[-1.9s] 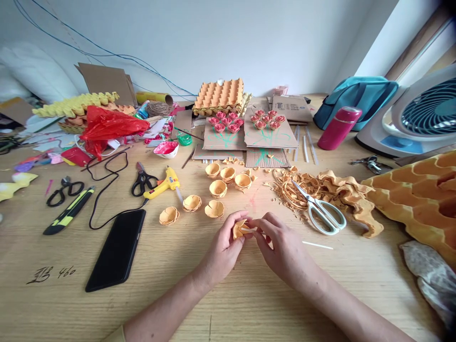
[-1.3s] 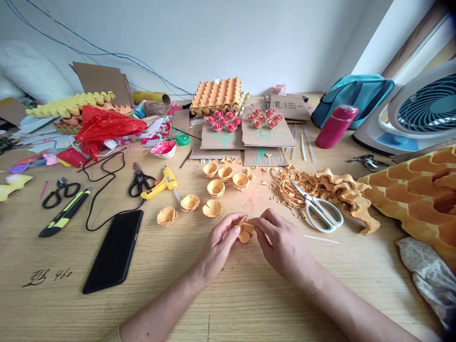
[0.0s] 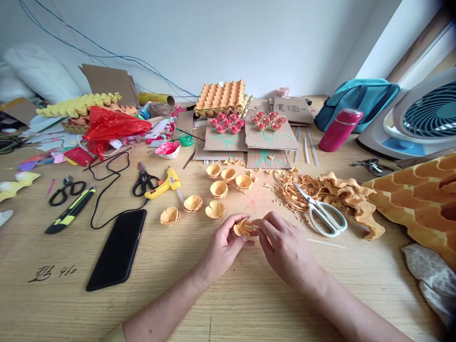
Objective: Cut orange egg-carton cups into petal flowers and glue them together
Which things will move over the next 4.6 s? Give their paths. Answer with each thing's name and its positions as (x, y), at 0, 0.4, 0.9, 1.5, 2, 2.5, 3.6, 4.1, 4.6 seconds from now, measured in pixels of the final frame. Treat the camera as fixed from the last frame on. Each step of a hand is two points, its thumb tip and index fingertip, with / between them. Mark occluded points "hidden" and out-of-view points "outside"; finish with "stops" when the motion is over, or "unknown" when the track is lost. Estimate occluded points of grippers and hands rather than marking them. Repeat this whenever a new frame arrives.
orange egg-carton petal cup: (243, 228) (244, 231) (248, 230) (243, 232) (239, 230) (240, 230) (229, 215) (214, 207) (215, 209)
left hand: (252, 233)/(251, 218) (249, 239)/(249, 217) (240, 235)/(239, 234) (228, 232)/(224, 243) (228, 228)/(230, 234) (235, 242)/(238, 236) (221, 224)/(226, 227) (209, 214)/(212, 216) (211, 216)/(214, 220)
right hand: (260, 231)/(256, 234) (261, 228)/(255, 229) (262, 227)/(259, 229) (261, 228)/(257, 231) (264, 225)/(260, 228) stops

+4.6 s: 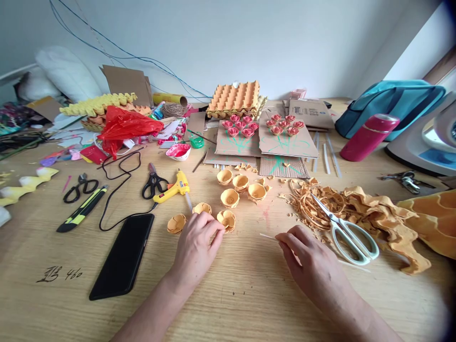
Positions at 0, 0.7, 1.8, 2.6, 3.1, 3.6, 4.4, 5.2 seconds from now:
thin wooden stick: (314, 253) (315, 255) (316, 256) (314, 262) (314, 263) (317, 266) stops
orange egg-carton petal cup: (202, 209) (202, 211) (231, 220) (263, 259) (263, 260) (263, 261) (260, 256) (253, 256)
left hand: (222, 228)/(224, 233) (204, 216)/(205, 212) (221, 230)/(231, 229) (256, 267)/(269, 252) (247, 264)/(263, 272) (257, 274)/(269, 248) (263, 267)/(267, 246) (253, 257)/(261, 252)
right hand: (284, 243)/(277, 244) (283, 244)/(277, 245) (287, 245)/(279, 244) (281, 255)/(267, 248) (282, 255)/(273, 259) (282, 257)/(267, 256) (281, 256)/(262, 249) (271, 258)/(257, 254)

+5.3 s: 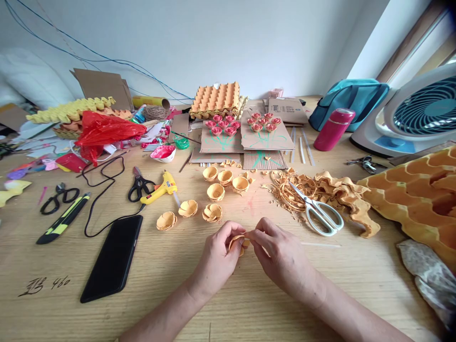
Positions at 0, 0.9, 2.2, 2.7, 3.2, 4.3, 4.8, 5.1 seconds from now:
thin wooden stick: (291, 242) (289, 241) (288, 239) stops
right hand: (255, 241)/(245, 241) (256, 240)/(247, 242) (254, 238)/(248, 241) (253, 237)/(248, 241) (253, 236)/(248, 241) (253, 235)/(245, 238) (252, 236)/(247, 241) (257, 233)/(248, 232)

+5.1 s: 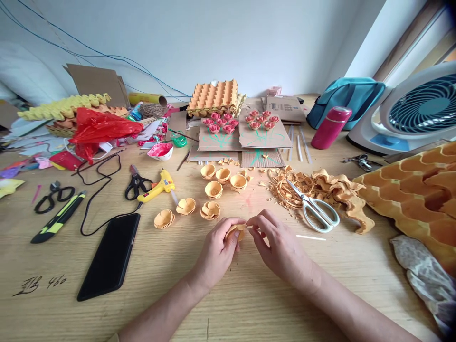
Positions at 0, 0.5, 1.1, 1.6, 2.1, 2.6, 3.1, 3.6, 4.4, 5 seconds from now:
left hand: (239, 231)/(245, 227) (241, 231)/(243, 224) (243, 234)/(247, 228) (235, 236)/(245, 225) (239, 233)/(244, 227) (242, 232)/(244, 228) (240, 231)/(240, 233) stops
right hand: (254, 230)/(246, 229) (252, 234)/(242, 233) (254, 231)/(246, 232) (254, 234)/(243, 231) (255, 236)/(245, 236) (254, 236)/(246, 239) (253, 233)/(243, 234) (251, 233)/(245, 236) stops

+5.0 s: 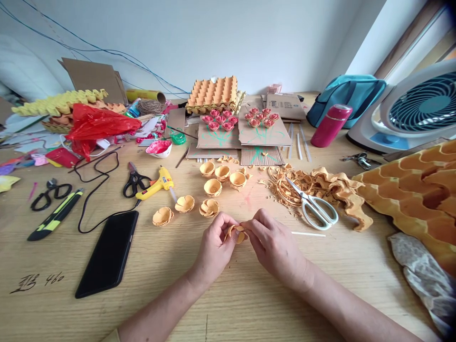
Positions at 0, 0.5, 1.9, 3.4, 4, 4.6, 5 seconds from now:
left hand: (242, 228)/(238, 231) (240, 228)/(236, 230) (243, 232)/(244, 225) (240, 227)/(237, 229) stops

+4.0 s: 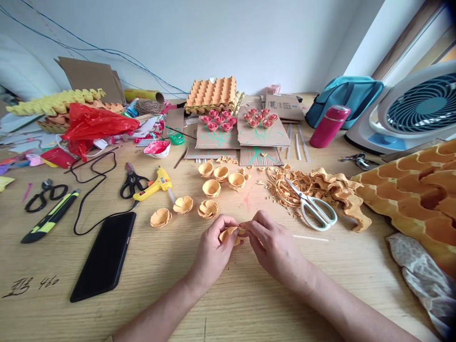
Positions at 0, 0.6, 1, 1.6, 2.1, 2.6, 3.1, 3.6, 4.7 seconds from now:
left hand: (240, 228)/(238, 231) (239, 228)/(239, 231) (239, 229)/(238, 233) (238, 228)/(237, 231) (239, 230)/(238, 233) (241, 231)/(237, 232) (237, 229)/(240, 226) (238, 230)/(242, 220) (236, 230)/(244, 223)

